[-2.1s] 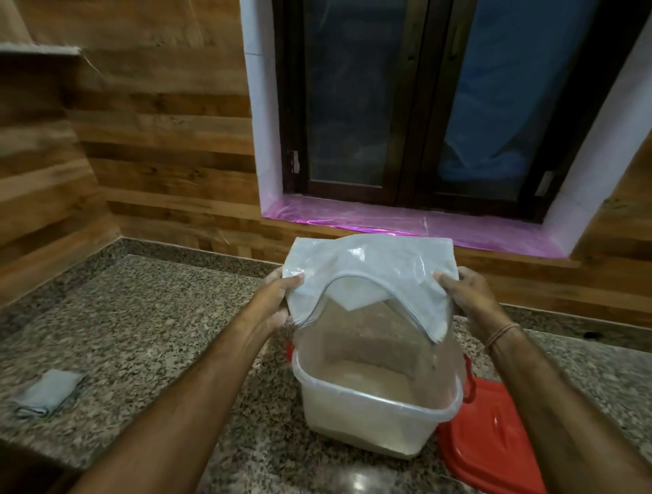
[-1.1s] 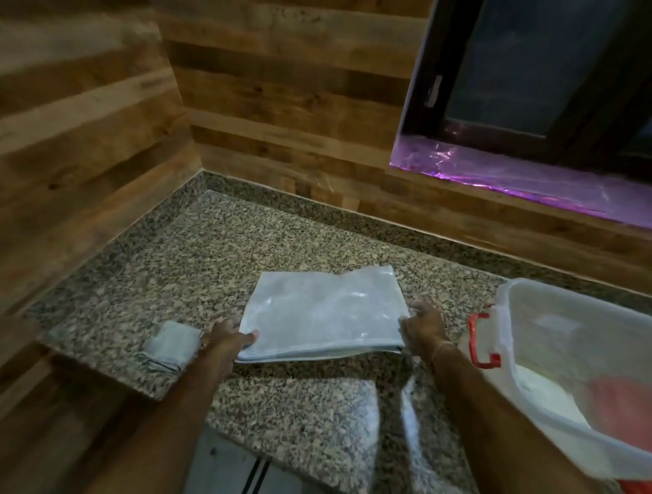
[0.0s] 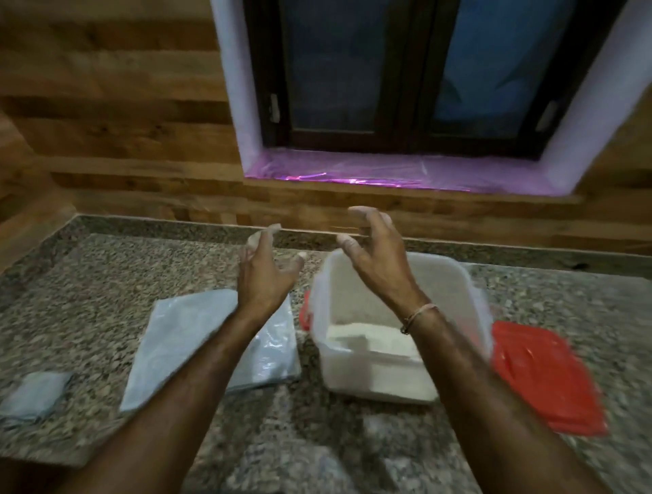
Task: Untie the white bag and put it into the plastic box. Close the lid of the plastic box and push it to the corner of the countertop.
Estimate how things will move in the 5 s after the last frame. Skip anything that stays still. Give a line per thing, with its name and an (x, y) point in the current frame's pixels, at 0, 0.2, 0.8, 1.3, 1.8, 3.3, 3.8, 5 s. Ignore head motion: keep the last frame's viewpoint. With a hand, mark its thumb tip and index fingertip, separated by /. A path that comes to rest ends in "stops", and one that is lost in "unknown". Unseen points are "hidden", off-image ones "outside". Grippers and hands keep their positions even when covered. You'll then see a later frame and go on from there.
translucent plastic box: (392, 331) (392, 331) (392, 331) (392, 331) (392, 331) (392, 331) (392, 331) (423, 280)
red plastic lid: (540, 375) (540, 375) (511, 366) (548, 349) (514, 269) (404, 312) (402, 312) (430, 225)
left hand: (304, 254)/(282, 227) (418, 273)/(388, 241) (523, 318)/(481, 265) (526, 309)/(478, 265) (445, 238)/(427, 233) (350, 290)/(311, 287) (346, 289)/(318, 283) (400, 201)/(375, 204)
right hand: (341, 237)/(349, 213) (468, 260)/(479, 244) (538, 375)/(576, 370) (595, 352)/(601, 346) (558, 275)/(561, 268) (470, 304)/(483, 307) (473, 303)/(485, 287) (480, 215)/(479, 231)

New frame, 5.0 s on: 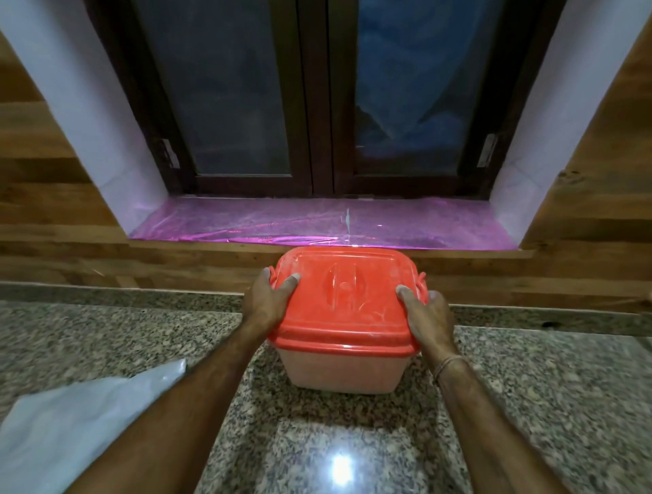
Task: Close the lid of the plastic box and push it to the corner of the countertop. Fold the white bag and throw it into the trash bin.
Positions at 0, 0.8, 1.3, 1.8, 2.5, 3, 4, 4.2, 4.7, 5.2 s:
white plastic bag: (76, 428) (76, 428) (154, 468) outside outside (175, 484) outside outside outside outside
translucent plastic box: (344, 363) (242, 407) stops
red plastic lid: (346, 295) (356, 286) stops
left hand: (298, 272)/(277, 271) (43, 473)/outside outside (129, 449)/(128, 425) (120, 468)/(112, 478) (97, 441)/(103, 449) outside/(123, 468) outside/(124, 474) outside (92, 491)/outside
right hand: (401, 286)/(405, 303) outside/(203, 474) (210, 486)/(221, 480) outside outside (230, 461)/(229, 456) outside/(223, 493) outside/(231, 491) outside outside

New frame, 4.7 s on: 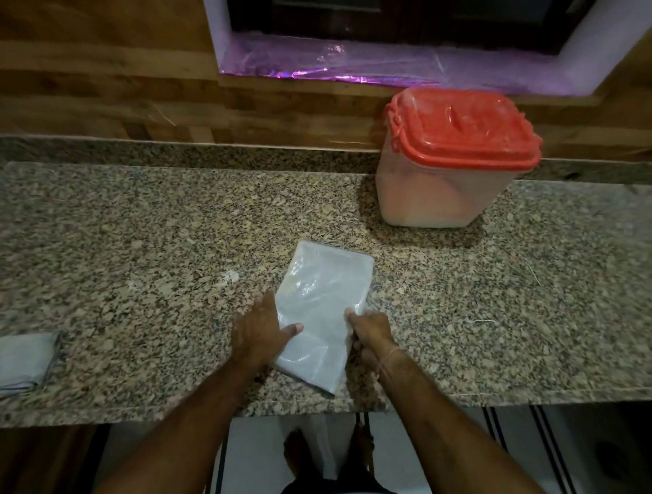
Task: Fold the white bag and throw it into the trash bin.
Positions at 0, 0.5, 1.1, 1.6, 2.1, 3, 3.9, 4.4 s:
white plastic bag: (322, 314) (310, 302) (308, 294) (312, 324) (198, 441) outside outside outside
left hand: (302, 323)/(271, 297) (277, 284)/(275, 299) (276, 292)/(273, 320) (290, 344)/(280, 346) (164, 477)/(163, 477) outside outside outside
right hand: (344, 313)/(345, 320) (349, 294)/(342, 291) (339, 289)/(346, 313) (339, 327)/(348, 316) (235, 407)/(247, 405) outside outside outside

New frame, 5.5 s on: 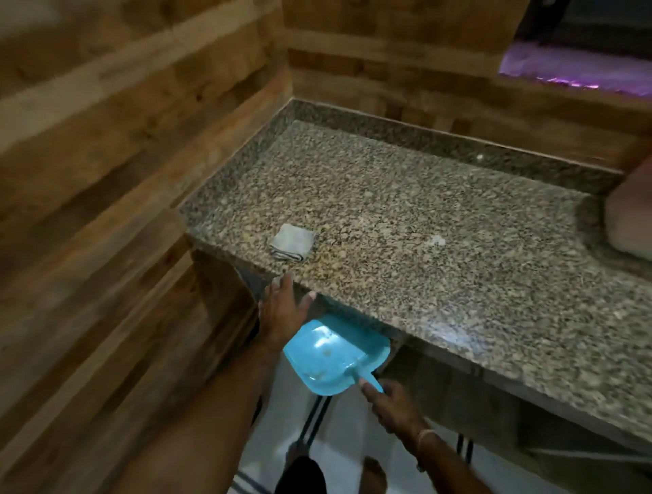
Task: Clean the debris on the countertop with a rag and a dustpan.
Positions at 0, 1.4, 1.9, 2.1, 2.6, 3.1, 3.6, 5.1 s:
small grey rag: (292, 241) (379, 260) (361, 248) (415, 255) (420, 215) (452, 214) (538, 277) (455, 290)
blue dustpan: (336, 352) (433, 398) (451, 392) (458, 393) (471, 401) (495, 408) (511, 415) (546, 445)
left hand: (312, 293)/(290, 277) (382, 270)/(372, 253) (366, 256)/(352, 246) (421, 269)/(410, 252) (421, 227)/(414, 214) (451, 223)/(447, 210) (537, 279)/(542, 275) (455, 304)/(449, 292)
right hand: (360, 377)/(368, 401) (435, 447)/(432, 471) (472, 435)/(468, 451) (474, 429)/(470, 447) (473, 430)/(470, 451) (490, 436)/(481, 452) (509, 447)/(504, 463) outside

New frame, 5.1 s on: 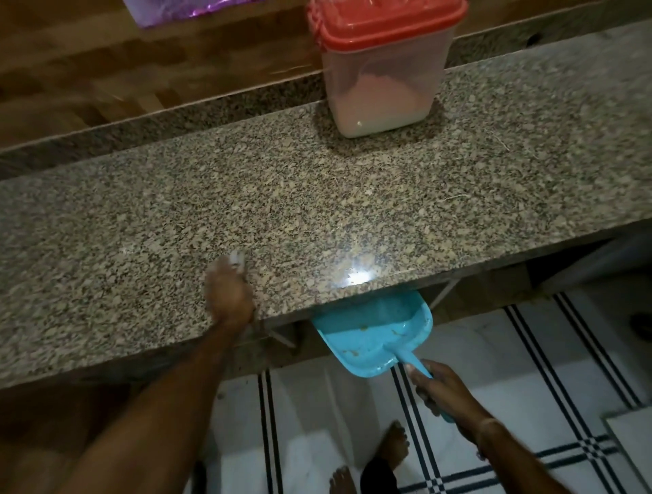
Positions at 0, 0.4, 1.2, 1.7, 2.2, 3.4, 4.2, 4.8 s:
small grey rag: (233, 262) (309, 260) (378, 237) (318, 170) (331, 150) (471, 149) (550, 174) (594, 199)
blue dustpan: (373, 331) (385, 329) (401, 314) (409, 312) (420, 317) (491, 312) (528, 298) (545, 287)
left hand: (239, 275)/(230, 267) (313, 281)/(303, 266) (376, 245)/(374, 242) (316, 167)/(318, 180) (336, 140)/(324, 148) (475, 153)/(459, 142) (546, 173)/(546, 172) (596, 199)/(592, 203)
right hand: (406, 365)/(411, 384) (411, 364)/(416, 380) (424, 344)/(427, 361) (417, 345)/(418, 363) (429, 361)/(426, 376) (531, 362)/(523, 371) (563, 339)/(554, 351) (569, 326)/(563, 334)

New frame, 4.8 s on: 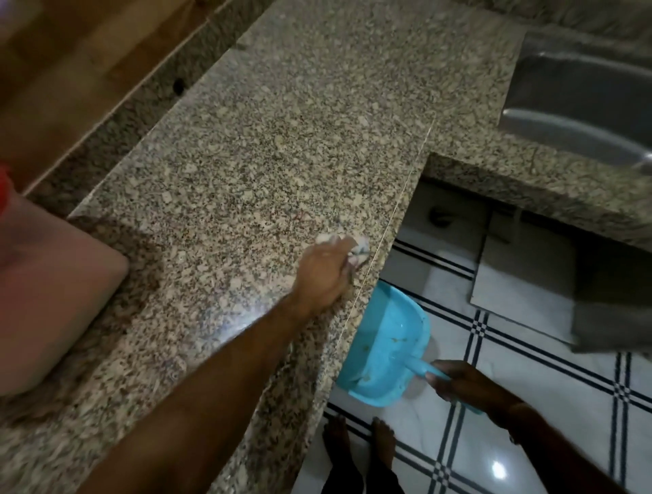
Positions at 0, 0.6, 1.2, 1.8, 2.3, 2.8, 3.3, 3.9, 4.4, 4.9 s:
small grey rag: (351, 250) (331, 303) (326, 321) (160, 428) (163, 486) outside outside (242, 479) (283, 443) (298, 478)
blue dustpan: (383, 344) (376, 384) (383, 420) (373, 456) (355, 490) outside outside (359, 492) (354, 486) (352, 483)
left hand: (353, 255)/(353, 250) (324, 325)/(338, 314) (330, 341)/(330, 327) (145, 448)/(142, 427) outside/(152, 474) outside outside (234, 493)/(223, 486) (286, 456)/(271, 434) (299, 492)/(304, 481)
right hand: (425, 373)/(428, 387) (430, 421)/(430, 427) (448, 463)/(441, 468) (439, 490)/outside outside outside outside outside (409, 490)/outside (400, 493)/outside

